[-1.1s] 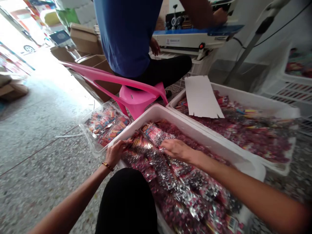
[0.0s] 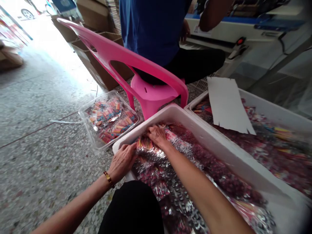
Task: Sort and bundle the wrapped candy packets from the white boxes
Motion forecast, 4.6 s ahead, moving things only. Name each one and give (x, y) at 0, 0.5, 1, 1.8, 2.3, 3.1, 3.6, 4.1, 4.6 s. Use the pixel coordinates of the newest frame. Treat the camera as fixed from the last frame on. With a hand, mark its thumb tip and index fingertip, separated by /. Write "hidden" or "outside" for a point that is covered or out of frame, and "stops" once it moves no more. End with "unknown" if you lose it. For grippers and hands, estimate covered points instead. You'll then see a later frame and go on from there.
small red and silver candy packet: (146, 134) (153, 131) (141, 144) (142, 145) hidden hidden hidden hidden hidden
left hand: (137, 155)/(140, 146) (138, 154)/(142, 148) (138, 155)/(140, 153) (139, 143)/(141, 141) (136, 145)/(139, 147) (140, 146)/(140, 148) (143, 144)/(140, 145) (141, 142)/(140, 148) (140, 143)/(139, 145)
right hand: (148, 132)/(149, 133) (157, 130)/(155, 131) (146, 150)/(143, 152) (144, 155)/(142, 157) (143, 157)/(138, 153) (182, 141)/(178, 137) (175, 144)/(177, 134) (175, 147)/(176, 139) (180, 145)/(179, 139)

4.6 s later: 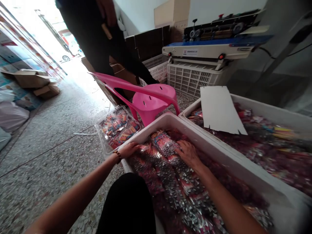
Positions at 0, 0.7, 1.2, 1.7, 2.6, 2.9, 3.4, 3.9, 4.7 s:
bundle of pink and silver candy packets: (163, 142) (163, 142) (163, 142) (163, 142) (163, 142) (163, 142) (165, 146) (167, 145) (169, 147)
left hand: (140, 147)/(140, 149) (144, 155)/(140, 150) (141, 147)/(143, 147) (141, 142)/(142, 142) (144, 132)/(144, 132) (149, 135)/(151, 135) (161, 139)/(160, 135) (162, 138)/(161, 136) (162, 136)/(159, 134)
right hand: (176, 148)/(177, 143) (179, 145)/(178, 140) (180, 144)/(179, 140) (171, 144)/(168, 140) (168, 134)/(164, 135) (167, 136)/(162, 137) (169, 141)/(163, 141) (178, 143)/(169, 137) (220, 155)/(210, 153)

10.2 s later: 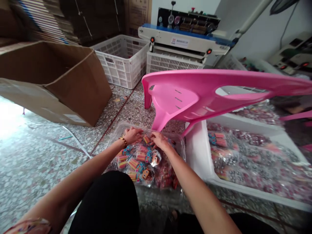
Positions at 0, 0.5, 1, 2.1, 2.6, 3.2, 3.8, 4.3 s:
orange striped candy packet: (146, 139) (147, 140) (144, 136) (140, 142) stops
left hand: (142, 136)/(143, 134) (145, 137)/(145, 136) (142, 133)/(142, 135) (136, 151)/(134, 149) (136, 150)/(135, 151) (135, 150)/(134, 153) (137, 150)/(137, 148) (140, 147)/(137, 148)
right hand: (150, 138)/(150, 138) (152, 138)/(152, 138) (147, 136)/(147, 135) (144, 142)/(141, 137) (146, 142)/(142, 138) (142, 149)/(140, 148) (145, 147)/(144, 148) (145, 148)/(144, 147)

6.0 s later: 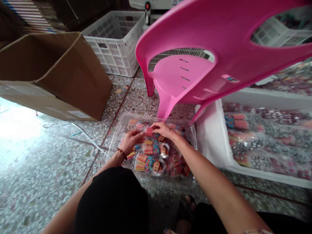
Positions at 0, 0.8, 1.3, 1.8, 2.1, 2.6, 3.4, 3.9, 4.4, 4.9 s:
left hand: (145, 134)/(142, 134) (142, 145)/(139, 143) (140, 146)/(141, 143) (139, 151)/(140, 153) (139, 148)/(140, 146) (143, 147)/(141, 149) (141, 144)/(140, 145) (141, 144)/(140, 143) (140, 145)/(139, 146) (142, 146)/(141, 146)
right hand: (151, 132)/(150, 131) (149, 132)/(146, 128) (151, 140)/(152, 142) (146, 145)/(149, 144) (150, 144)/(150, 145) (149, 145)/(149, 145) (154, 150)/(153, 149) (153, 145)/(150, 147) (149, 142)/(147, 141) (147, 143)/(147, 142)

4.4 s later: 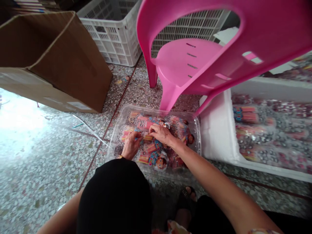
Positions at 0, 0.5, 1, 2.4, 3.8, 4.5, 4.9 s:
right hand: (150, 135)/(149, 134) (149, 136)/(148, 135) (148, 136)/(150, 134) (149, 134)/(149, 136) (149, 132)/(148, 133) (150, 132)/(149, 132) (152, 126)/(149, 124)

